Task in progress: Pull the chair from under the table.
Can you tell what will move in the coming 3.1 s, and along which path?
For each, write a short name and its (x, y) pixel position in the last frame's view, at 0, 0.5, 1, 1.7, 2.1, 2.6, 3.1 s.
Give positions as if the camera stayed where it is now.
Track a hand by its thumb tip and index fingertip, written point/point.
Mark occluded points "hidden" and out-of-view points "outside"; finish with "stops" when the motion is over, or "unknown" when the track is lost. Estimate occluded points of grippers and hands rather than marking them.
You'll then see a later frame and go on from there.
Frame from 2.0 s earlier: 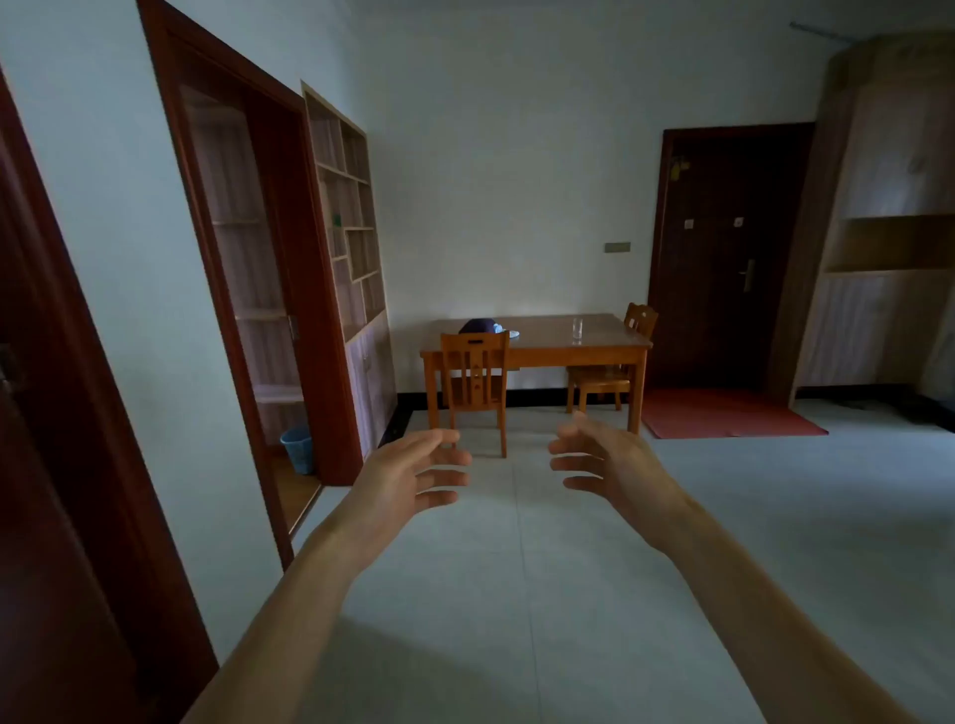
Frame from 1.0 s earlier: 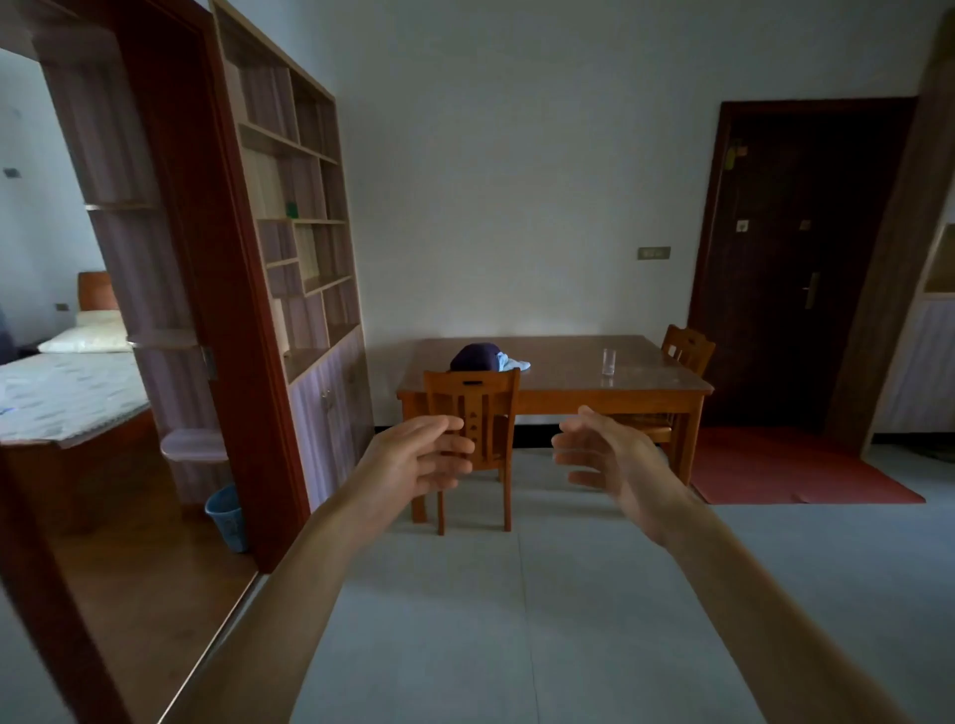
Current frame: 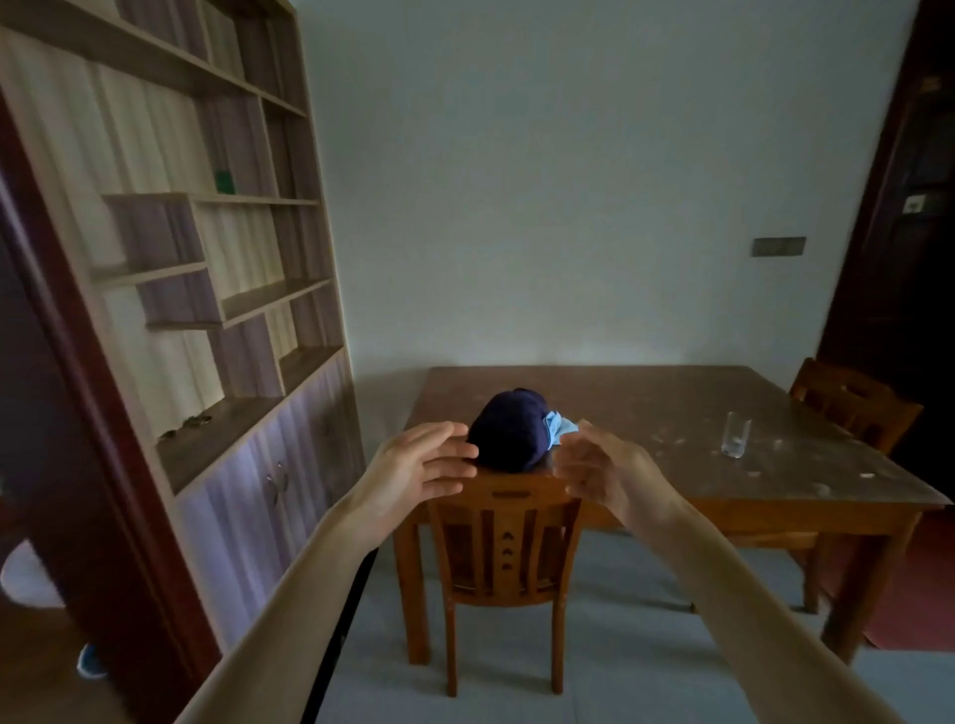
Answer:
wooden chair with slatted back: (507, 560) (507, 560) (507, 560) (507, 561) (506, 569) (506, 574) (509, 582)
left hand: (449, 426)/(469, 428) (479, 374)/(489, 379) (485, 414)/(491, 422) (487, 485)/(481, 461) (467, 488)/(467, 478) (454, 489)/(457, 489) (464, 492)/(464, 487)
right hand: (575, 428)/(554, 447) (536, 378)/(529, 384) (525, 416)/(522, 426) (528, 486)/(526, 458) (542, 485)/(533, 466) (545, 474)/(539, 479) (550, 478)/(552, 484)

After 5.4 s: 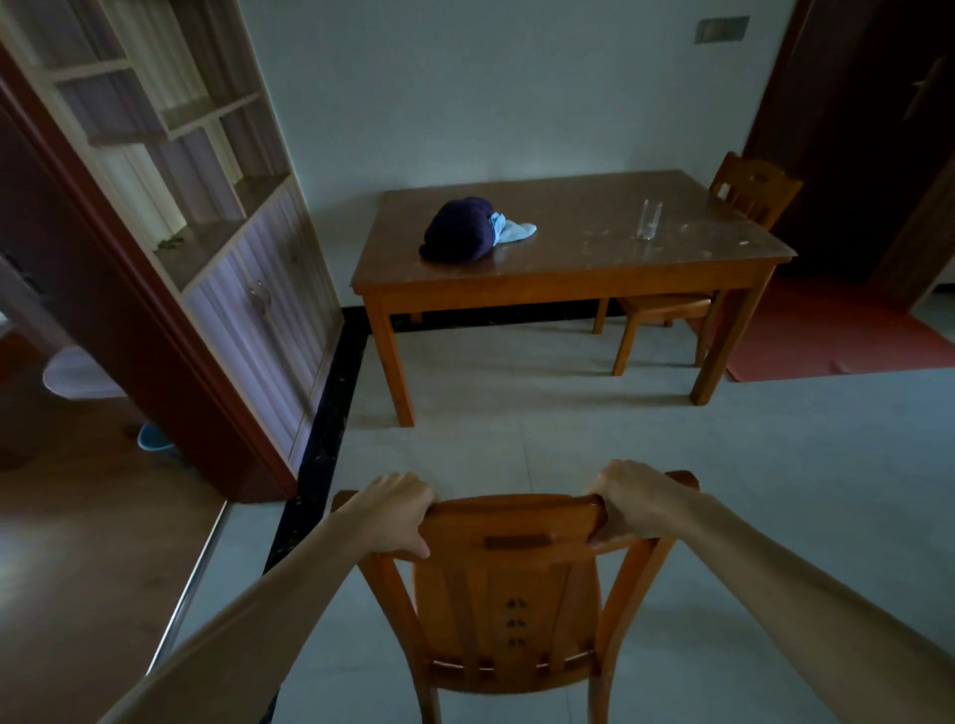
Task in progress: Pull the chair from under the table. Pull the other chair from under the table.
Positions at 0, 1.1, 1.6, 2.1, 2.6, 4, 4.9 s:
wooden chair with slatted back: (512, 597) (513, 688) (513, 698) (514, 689) stops
left hand: (432, 552)/(425, 522) outside outside outside outside outside outside
right hand: (584, 547)/(605, 530) outside outside outside outside outside outside

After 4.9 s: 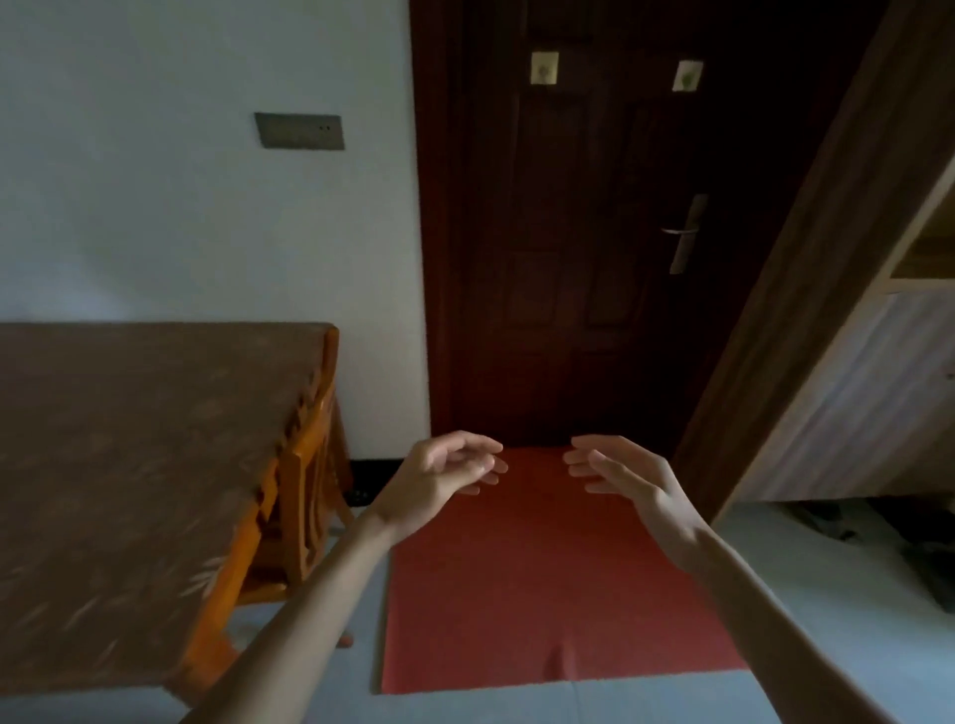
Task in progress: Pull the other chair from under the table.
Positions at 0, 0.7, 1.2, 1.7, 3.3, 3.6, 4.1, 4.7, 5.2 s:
wooden chair with slatted back: (298, 500) (298, 500) (298, 500) (300, 502) (442, 441) (510, 441) (565, 432) (614, 425) (656, 403)
left hand: (490, 459)/(503, 451) (339, 324)/(342, 321) (288, 326)/(291, 324) (334, 402)/(293, 406) (443, 390)/(423, 397) (540, 392)/(522, 393) (602, 402)/(593, 405) (672, 421)/(670, 428) (699, 401)/(678, 405)
right hand: (590, 455)/(569, 440) (388, 285)/(373, 294) (317, 297)/(302, 302) (342, 366)/(307, 365) (455, 318)/(440, 318) (527, 336)/(510, 336) (594, 344)/(580, 346) (646, 368)/(634, 372) (678, 359)/(644, 360)

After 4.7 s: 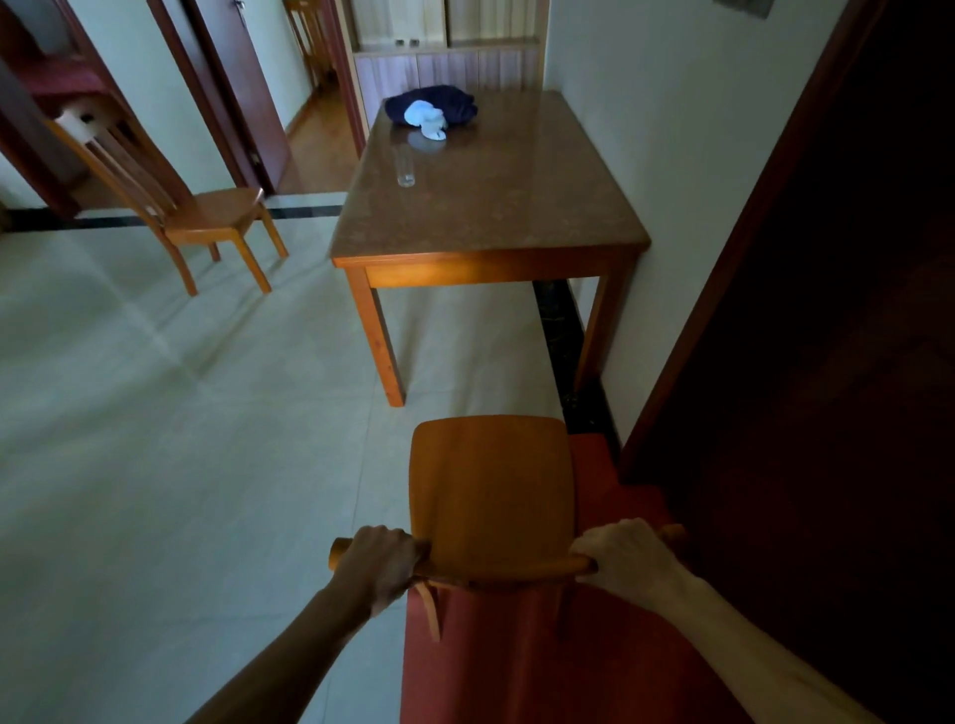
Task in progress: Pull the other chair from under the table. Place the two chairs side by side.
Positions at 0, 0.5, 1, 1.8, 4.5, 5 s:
wooden chair with slatted back: (495, 530) (482, 567) (468, 583) (443, 562) (36, 349) outside
left hand: (424, 558)/(418, 557) (441, 608)/(441, 565) (438, 577)/(435, 537) (411, 639)/(434, 557) (122, 274)/(157, 270) unknown
right hand: (569, 565)/(568, 548) (580, 628)/(570, 546) (547, 574)/(554, 522) (564, 659)/(557, 549) unknown

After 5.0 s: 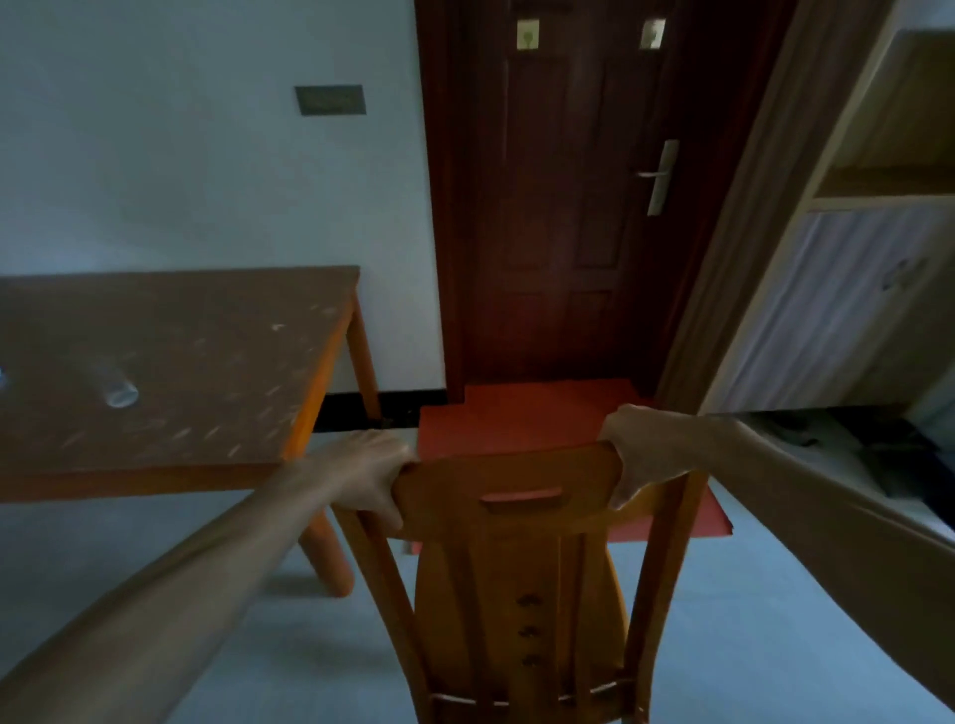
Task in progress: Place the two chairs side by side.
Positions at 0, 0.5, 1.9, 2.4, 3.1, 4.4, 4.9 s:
wooden chair with slatted back: (495, 572) outside hidden hidden hidden hidden hidden

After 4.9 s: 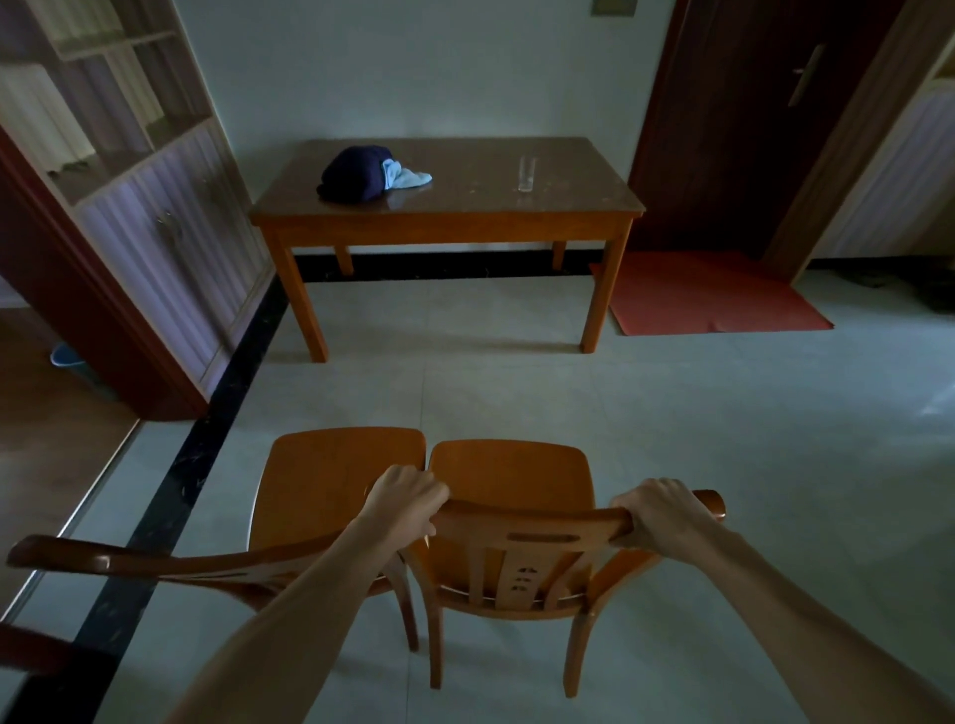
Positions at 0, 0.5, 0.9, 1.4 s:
wooden chair with slatted back: (515, 540) (519, 523) (514, 516) (520, 522)
left hand: (437, 520)/(434, 490) (464, 525)/(463, 497) (437, 541)/(435, 524) (446, 541)/(439, 527)
right hand: (603, 530)/(615, 527) (627, 513)/(637, 515) (595, 539)/(603, 541) (595, 542)/(606, 552)

